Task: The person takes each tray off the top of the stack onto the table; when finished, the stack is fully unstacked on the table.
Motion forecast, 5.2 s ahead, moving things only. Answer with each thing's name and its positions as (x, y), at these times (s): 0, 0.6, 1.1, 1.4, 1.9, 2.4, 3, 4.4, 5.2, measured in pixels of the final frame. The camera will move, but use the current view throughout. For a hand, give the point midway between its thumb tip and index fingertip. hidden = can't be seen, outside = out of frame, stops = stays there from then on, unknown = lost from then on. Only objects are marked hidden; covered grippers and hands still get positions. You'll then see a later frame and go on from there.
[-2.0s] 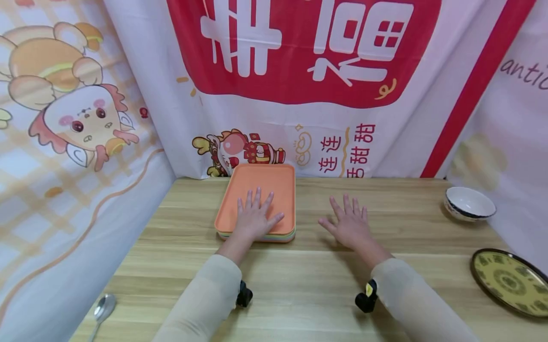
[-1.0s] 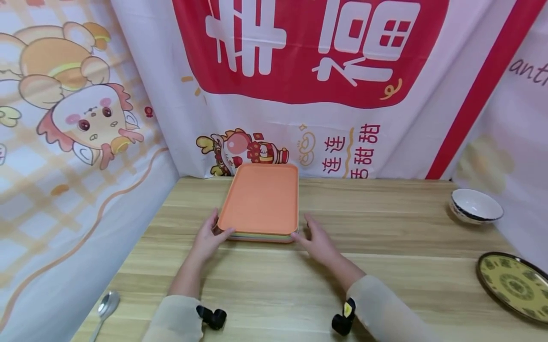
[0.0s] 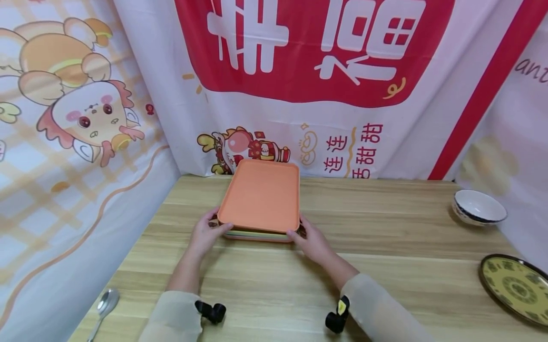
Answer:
orange tray: (262, 193) (263, 192) (240, 184) (210, 186) (178, 199) (181, 206) stops
yellow tray: hidden hidden (272, 199) (272, 199) (272, 199) (272, 199) (272, 199) (261, 197) (257, 192)
left hand: (223, 214) (219, 212) (193, 209) (161, 212) (123, 219) (126, 231) (127, 230) (220, 219) (219, 220)

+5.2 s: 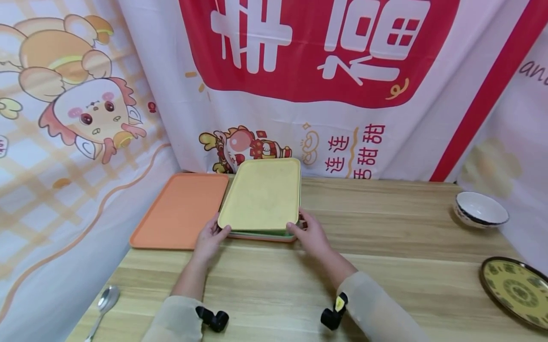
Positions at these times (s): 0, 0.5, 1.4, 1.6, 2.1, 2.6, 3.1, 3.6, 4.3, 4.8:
yellow tray: (263, 193) (263, 192) (304, 182) (320, 183) (343, 198) (340, 203) (337, 204) (336, 206) stops
right hand: (288, 215) (292, 211) (339, 205) (358, 208) (380, 216) (377, 222) (373, 223) (370, 225) (331, 213) (301, 217)

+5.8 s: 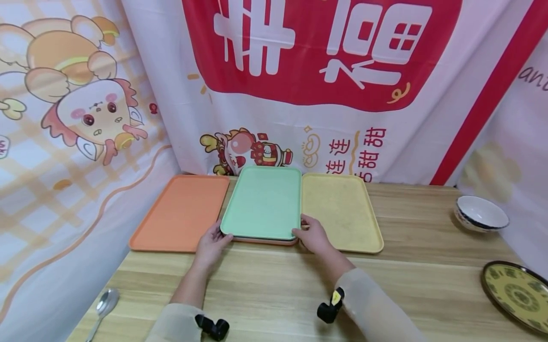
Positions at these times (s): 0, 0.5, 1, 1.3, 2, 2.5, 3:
green tray: (265, 200) (265, 199) (281, 194) (308, 186) (396, 184) (430, 200) (424, 208)
right hand: (293, 221) (292, 219) (313, 215) (344, 212) (441, 212) (478, 216) (476, 219)

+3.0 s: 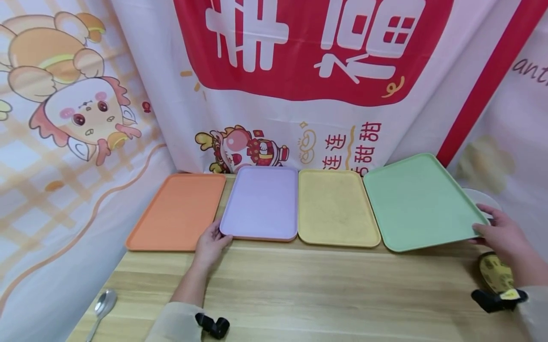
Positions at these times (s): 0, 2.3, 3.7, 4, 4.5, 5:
green tray: (420, 202) (409, 211) stops
right hand: (471, 213) (428, 211) (298, 217) (291, 220) (290, 221) (290, 216)

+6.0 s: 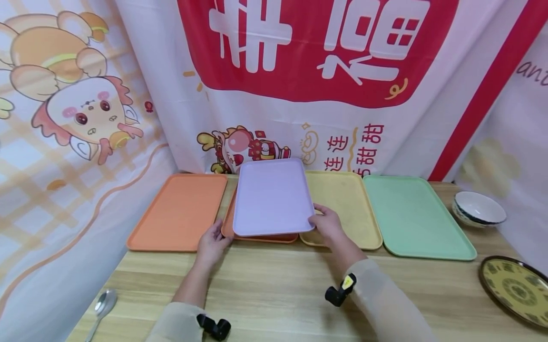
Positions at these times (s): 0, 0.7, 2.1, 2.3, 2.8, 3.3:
purple tray: (273, 195) (323, 197) (338, 278) (340, 289) (339, 291) (337, 294)
right hand: (308, 212) (368, 199) (371, 235) (368, 241) (367, 247) (365, 252)

